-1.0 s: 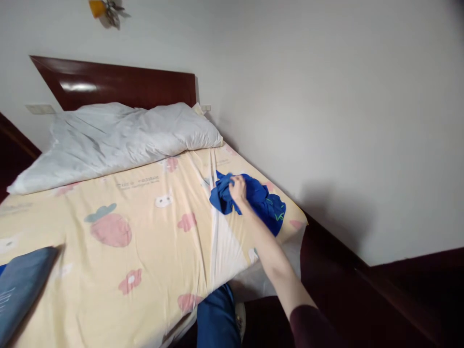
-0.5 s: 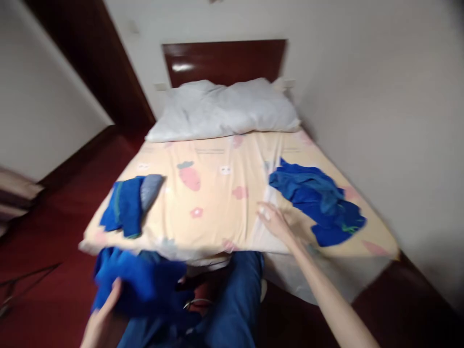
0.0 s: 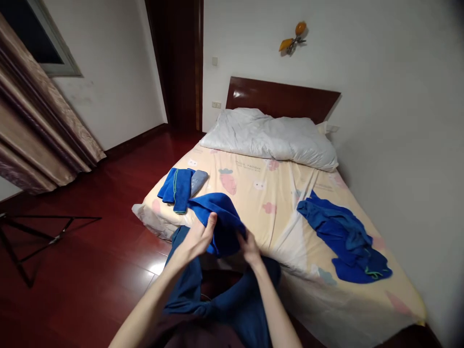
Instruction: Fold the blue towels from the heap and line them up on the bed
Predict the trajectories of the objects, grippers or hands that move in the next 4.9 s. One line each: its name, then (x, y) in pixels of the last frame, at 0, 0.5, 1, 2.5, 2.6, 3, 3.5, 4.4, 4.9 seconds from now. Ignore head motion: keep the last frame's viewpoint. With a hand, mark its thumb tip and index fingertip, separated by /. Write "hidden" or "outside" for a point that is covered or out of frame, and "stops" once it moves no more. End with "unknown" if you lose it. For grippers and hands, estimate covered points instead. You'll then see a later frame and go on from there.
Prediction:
royal blue towel with white tag: (221, 220) (222, 220) (194, 232) (255, 220) (253, 224) (251, 246) (260, 185) (245, 219) (241, 218)
left hand: (212, 212)/(217, 208) (179, 205)/(188, 201) (130, 206)/(131, 194) (176, 185)/(177, 180) (172, 189)/(171, 186) (184, 189)/(180, 191) (192, 159)/(194, 158) (187, 219)/(191, 220) (202, 202)/(203, 202)
right hand: (235, 228)/(232, 226) (256, 238)/(254, 228) (278, 254)/(273, 246) (368, 261)/(367, 261) (377, 268)/(376, 270) (371, 257)/(365, 255) (348, 210)/(343, 207) (310, 264)/(305, 261) (302, 228)/(299, 222)

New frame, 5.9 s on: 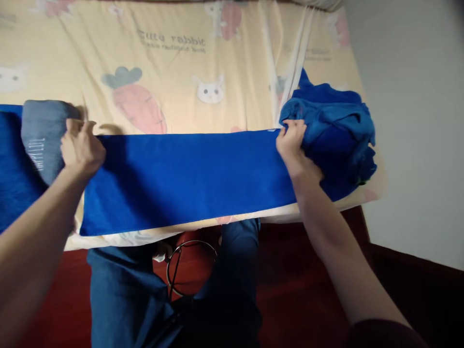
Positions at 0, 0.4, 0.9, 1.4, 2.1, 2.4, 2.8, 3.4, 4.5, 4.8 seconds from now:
royal blue towel with white tag: (190, 179) (189, 181) (193, 182) (200, 185) (200, 185) (204, 180) (205, 180) (185, 214) hidden hidden
left hand: (104, 138)/(97, 125) (122, 151)/(99, 137) (114, 238)/(92, 217) (118, 278)/(107, 256) (186, 162)/(192, 159) (200, 140)/(206, 134) (201, 132)/(203, 130) outside/(153, 0) unknown
right hand: (278, 128)/(278, 124) (267, 143)/(274, 132) (291, 193)/(296, 179) (223, 250)/(224, 228) (201, 235)/(205, 214) (204, 231)/(206, 213) (203, 232)/(207, 213) (277, 278)/(264, 238) unknown

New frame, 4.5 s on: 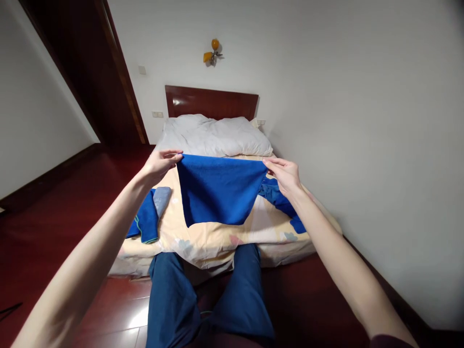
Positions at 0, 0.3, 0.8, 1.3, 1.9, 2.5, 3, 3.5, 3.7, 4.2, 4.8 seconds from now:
royal blue towel with white tag: (219, 189) (218, 201) (209, 235) (207, 181) (207, 213) (207, 215) (208, 222) (208, 221) (208, 221) (208, 213) (208, 208)
left hand: (185, 156)/(183, 154) (176, 190)/(175, 188) (177, 194)/(177, 195) (180, 187)/(179, 183) (185, 233)/(184, 237) (186, 232)/(183, 237) (190, 197)/(190, 198) (189, 194)/(190, 195) (190, 197)/(190, 196) (191, 189)/(190, 187) (197, 229)/(198, 218)
right hand: (262, 162)/(265, 162) (265, 198)/(266, 194) (243, 194)/(245, 194) (233, 185)/(237, 185) (231, 229)/(233, 230) (230, 228)/(233, 230) (220, 195)/(223, 199) (222, 193)/(222, 195) (221, 195)/(223, 195) (221, 189)/(222, 187) (220, 220)/(217, 210)

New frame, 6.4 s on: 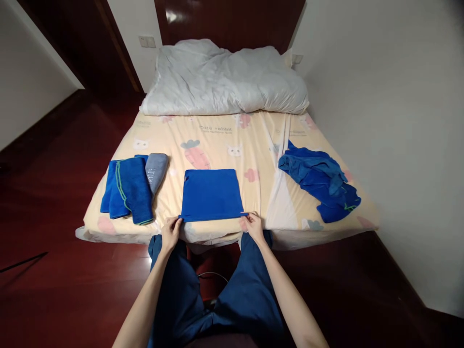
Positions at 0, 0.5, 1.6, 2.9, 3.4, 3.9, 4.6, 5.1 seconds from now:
royal blue towel with white tag: (212, 194) (211, 194) (211, 192) (210, 206) (211, 206) (211, 203) (211, 211) (210, 215)
left hand: (180, 220)/(182, 218) (182, 212)/(183, 212) (187, 217)/(196, 207) (180, 221)/(177, 219) (184, 226)/(184, 219) (186, 224)/(193, 210) (176, 228)/(182, 218) (178, 222)/(176, 218)
right hand: (243, 216)/(241, 214) (242, 211)/(242, 212) (240, 214)/(230, 204) (244, 216)/(245, 214) (243, 221)/(244, 215) (240, 220)/(233, 208) (243, 225)/(238, 217) (241, 219)/(243, 214)

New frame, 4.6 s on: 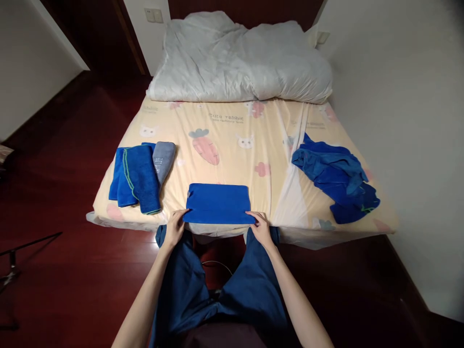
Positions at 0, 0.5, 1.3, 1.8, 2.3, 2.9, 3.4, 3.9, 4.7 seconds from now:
royal blue towel with white tag: (219, 204) (218, 208) (218, 206) (219, 212) (218, 205) (217, 203) (220, 204) (213, 195) (172, 179)
left hand: (184, 219)/(189, 209) (185, 214)/(183, 209) (194, 220)/(199, 205) (184, 226)/(193, 213) unknown
right hand: (251, 220)/(246, 212) (250, 214)/(252, 209) (242, 219)/(237, 206) (253, 222)/(245, 212) (248, 206)/(251, 201) (236, 205)/(231, 199) (244, 208)/(237, 198) (230, 211)/(231, 205) unknown

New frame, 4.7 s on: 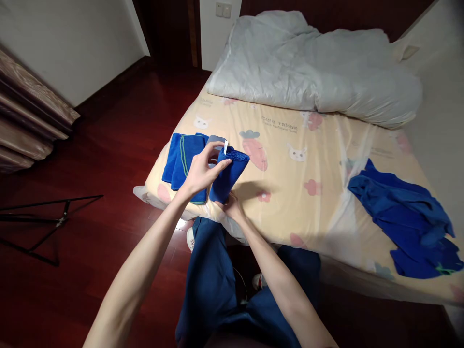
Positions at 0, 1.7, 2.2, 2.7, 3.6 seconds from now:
royal blue towel with white tag: (228, 175) (222, 158) stops
lighter blue towel: (402, 205) (402, 205) (436, 204) (363, 254) (270, 242)

